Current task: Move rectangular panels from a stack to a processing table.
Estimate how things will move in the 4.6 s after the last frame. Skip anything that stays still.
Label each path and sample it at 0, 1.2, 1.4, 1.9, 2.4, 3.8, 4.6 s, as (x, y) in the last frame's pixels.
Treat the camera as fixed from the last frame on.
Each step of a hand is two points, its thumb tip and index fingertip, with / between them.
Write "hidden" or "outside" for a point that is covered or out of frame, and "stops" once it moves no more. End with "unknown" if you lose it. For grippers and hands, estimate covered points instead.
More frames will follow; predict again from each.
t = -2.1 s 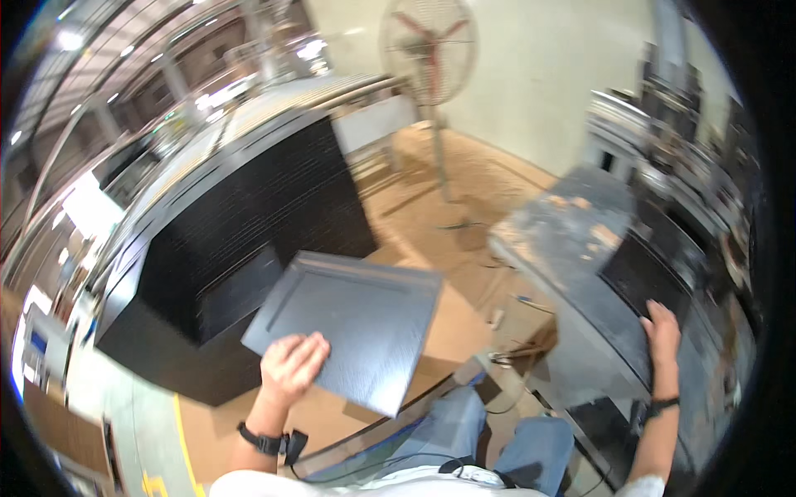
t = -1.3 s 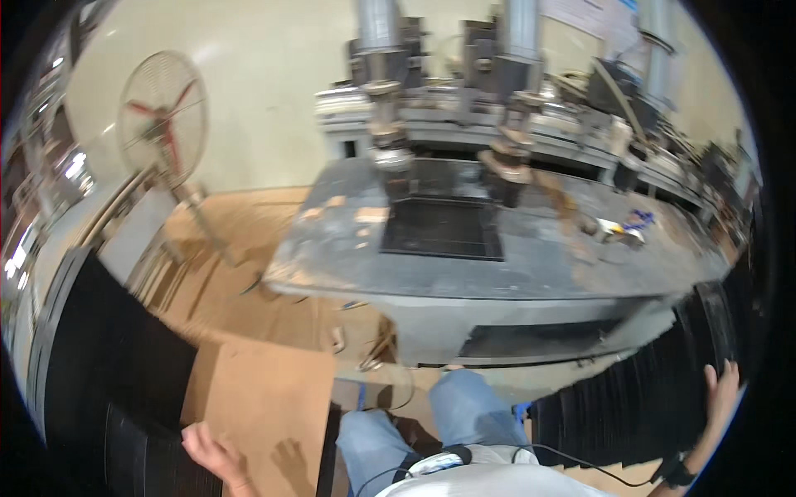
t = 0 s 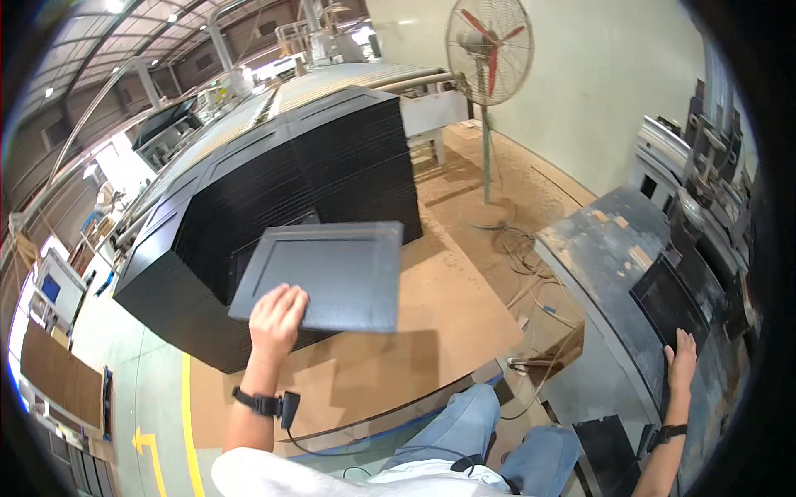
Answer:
black rectangular panel: (323, 276) (310, 257) (310, 257) hidden hidden hidden hidden
black rectangular panel: (669, 304) (661, 311) (616, 361) (318, 274) (286, 245) (286, 245) hidden
black rectangular panel: hidden (707, 416) (684, 349) (667, 301) (668, 310) (379, 300) (276, 244)
black rectangular panel: hidden hidden hidden hidden hidden (668, 305) (267, 241)
left hand: (301, 310)/(306, 298) (643, 351)/(648, 316) (572, 370)/(591, 360) (290, 304)/(294, 294) (268, 281)/(259, 260) (340, 327)/(348, 319) (353, 293)/(346, 279)

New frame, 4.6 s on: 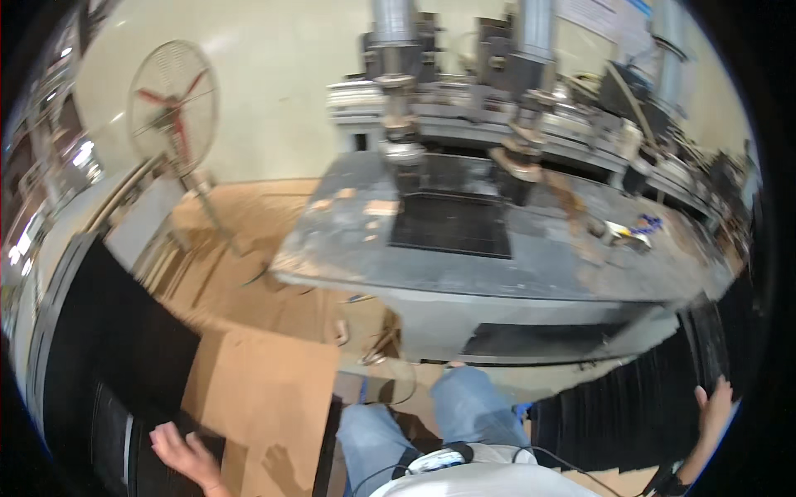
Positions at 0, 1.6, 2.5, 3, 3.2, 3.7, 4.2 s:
black rectangular panel: (706, 342) (706, 342) (446, 231) (349, 403) (204, 435) (105, 420) (105, 420)
black rectangular panel: hidden hidden (578, 291) (457, 224) (450, 223) (461, 225) (461, 225)
left hand: (190, 430)/(177, 423) (135, 465)/(112, 455) (467, 270)/(447, 242) (303, 430)/(310, 427) (198, 472)/(197, 469) (130, 463)/(107, 450) (373, 343)/(370, 322)
right hand: (706, 410)/(724, 388) (522, 268)/(514, 239) (631, 331)/(623, 307) (481, 260)/(483, 239) (479, 256)/(477, 236) (553, 271)/(546, 241) (686, 422)/(703, 396)

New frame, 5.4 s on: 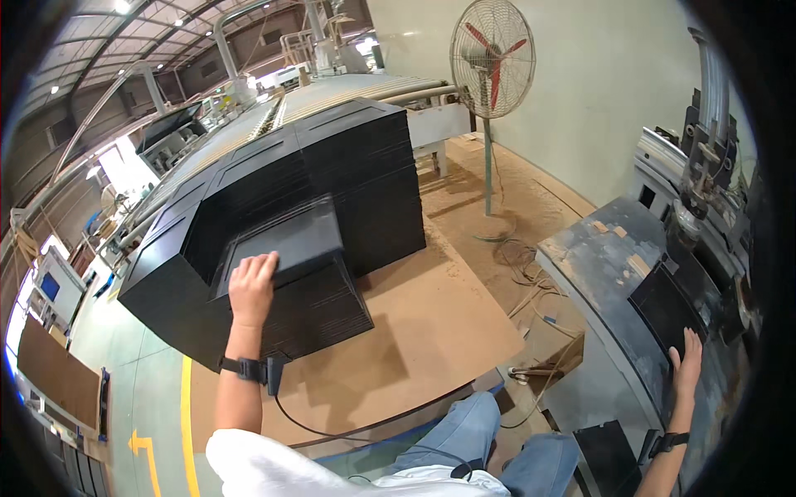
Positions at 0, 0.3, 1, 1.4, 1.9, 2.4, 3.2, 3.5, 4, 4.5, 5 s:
black rectangular panel: (281, 245) (294, 233) (294, 233) (294, 233) hidden hidden hidden hidden hidden hidden hidden
black rectangular panel: (667, 307) (674, 323) (670, 320) (584, 380) (291, 234) (279, 236) (279, 236) (279, 236) (279, 236) (279, 236) hidden
black rectangular panel: hidden hidden hidden (672, 341) (670, 309) (677, 308) (666, 318) (666, 318) (656, 329) (531, 375) (280, 235)
left hand: (276, 276)/(279, 256) (287, 261)/(278, 244) (657, 361)/(661, 327) (541, 386)/(560, 386) (270, 267)/(276, 249) (287, 272)/(274, 265) (363, 315)/(346, 326) (564, 380)/(552, 374) (647, 377)/(657, 345) (493, 386)/(512, 384) (283, 261)/(276, 241)

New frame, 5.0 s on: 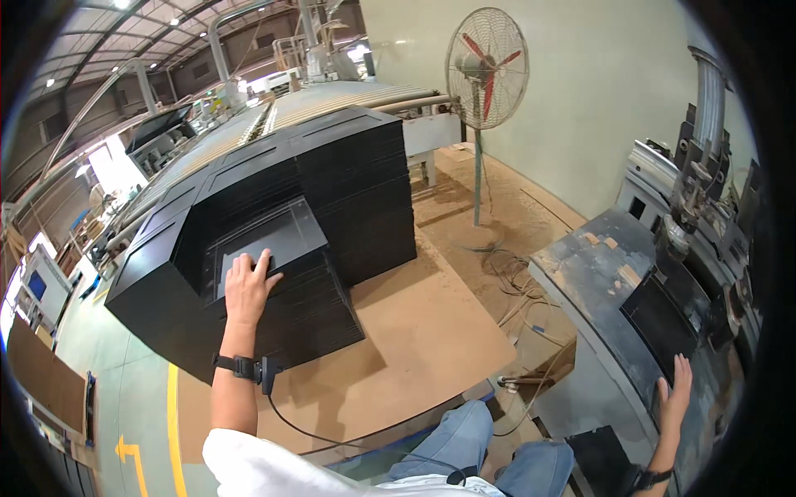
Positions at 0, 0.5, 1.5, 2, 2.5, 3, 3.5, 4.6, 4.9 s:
black rectangular panel: (659, 321) (659, 321) (474, 339) (269, 232) (269, 232) (269, 232) (269, 232) hidden hidden
black rectangular panel: hidden hidden (662, 321) (661, 325) (661, 325) (647, 337) (494, 334) (478, 255) (478, 255)
black rectangular panel: hidden hidden hidden hidden hidden (685, 427) (661, 319) (670, 327) (670, 327)
left hand: (269, 273)/(262, 251) (431, 306)/(424, 284) (417, 358)/(435, 355) (266, 273)/(249, 248) (468, 315)/(462, 293) (634, 386)/(645, 354) (430, 360)/(450, 358) (571, 356)/(579, 334) (647, 365)/(652, 333)

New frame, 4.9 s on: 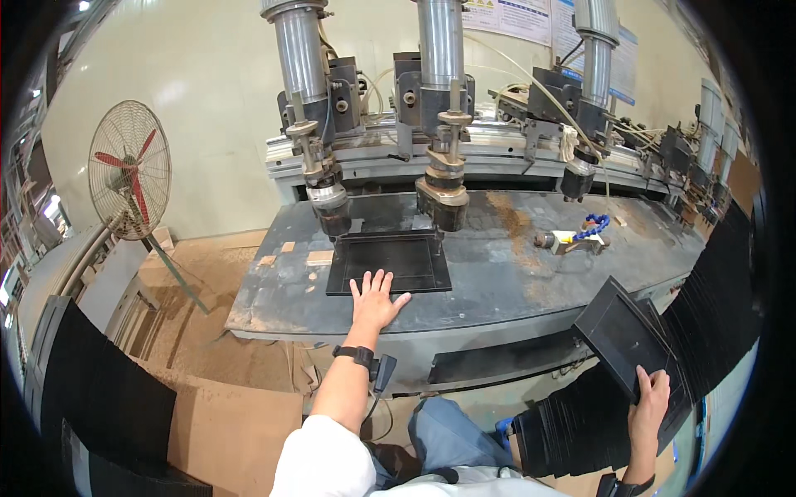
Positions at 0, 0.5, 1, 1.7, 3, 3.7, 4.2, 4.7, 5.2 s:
black rectangular panel: (388, 262) (389, 325) (276, 450) hidden hidden hidden hidden hidden hidden
black rectangular panel: (628, 342) (573, 289) (388, 263) (384, 268) (336, 407) hidden hidden hidden hidden
black rectangular panel: hidden hidden hidden hidden (401, 268) (387, 261) (387, 261) (381, 287) (152, 458)
black rectangular panel: hidden hidden hidden hidden hidden hidden (656, 366) (494, 298) (386, 258)
left hand: (407, 298)/(387, 273) (375, 361)/(385, 345) (267, 483)/(274, 480) unknown
right hand: (640, 405)/(645, 372) (621, 339)/(613, 314) (414, 297)/(415, 275) (483, 299)/(475, 273) (445, 300)/(440, 281) (471, 281)/(464, 256) (641, 406)/(656, 380) (533, 321)/(517, 307) (415, 286)/(409, 270)

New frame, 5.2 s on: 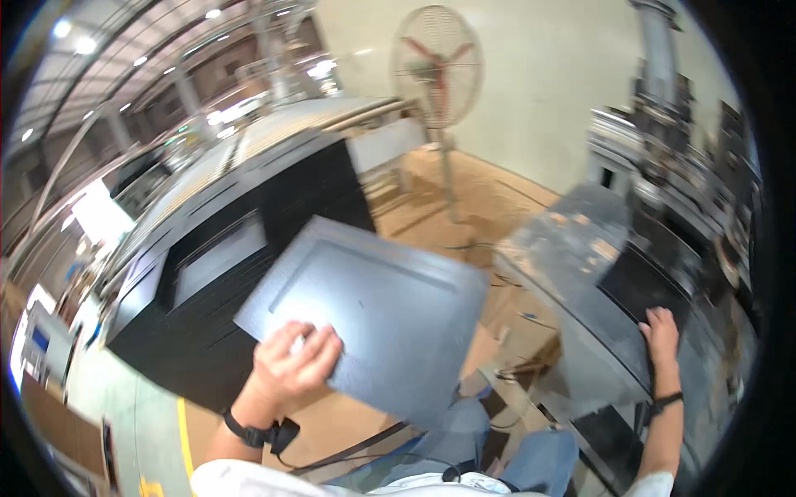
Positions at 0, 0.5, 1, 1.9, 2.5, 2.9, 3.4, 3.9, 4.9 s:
black rectangular panel: (367, 313) (211, 256) (221, 254) (221, 254) hidden hidden hidden hidden hidden
black rectangular panel: (644, 288) (641, 291) (641, 291) (492, 361) (202, 258) (217, 250) (217, 250) (217, 250) hidden
black rectangular panel: hidden hidden hidden (651, 294) (639, 291) (639, 291) (645, 296) (511, 374) (201, 247)
left hand: (322, 345)/(332, 340) (215, 286)/(203, 267) (390, 313)/(385, 292) (434, 377)/(451, 375) (203, 289)/(195, 269) (274, 294)/(258, 276) (633, 336)/(631, 303) (457, 386)/(477, 382) (275, 298)/(261, 282)
right hand: (643, 331)/(649, 314) (665, 367)/(676, 334) unknown

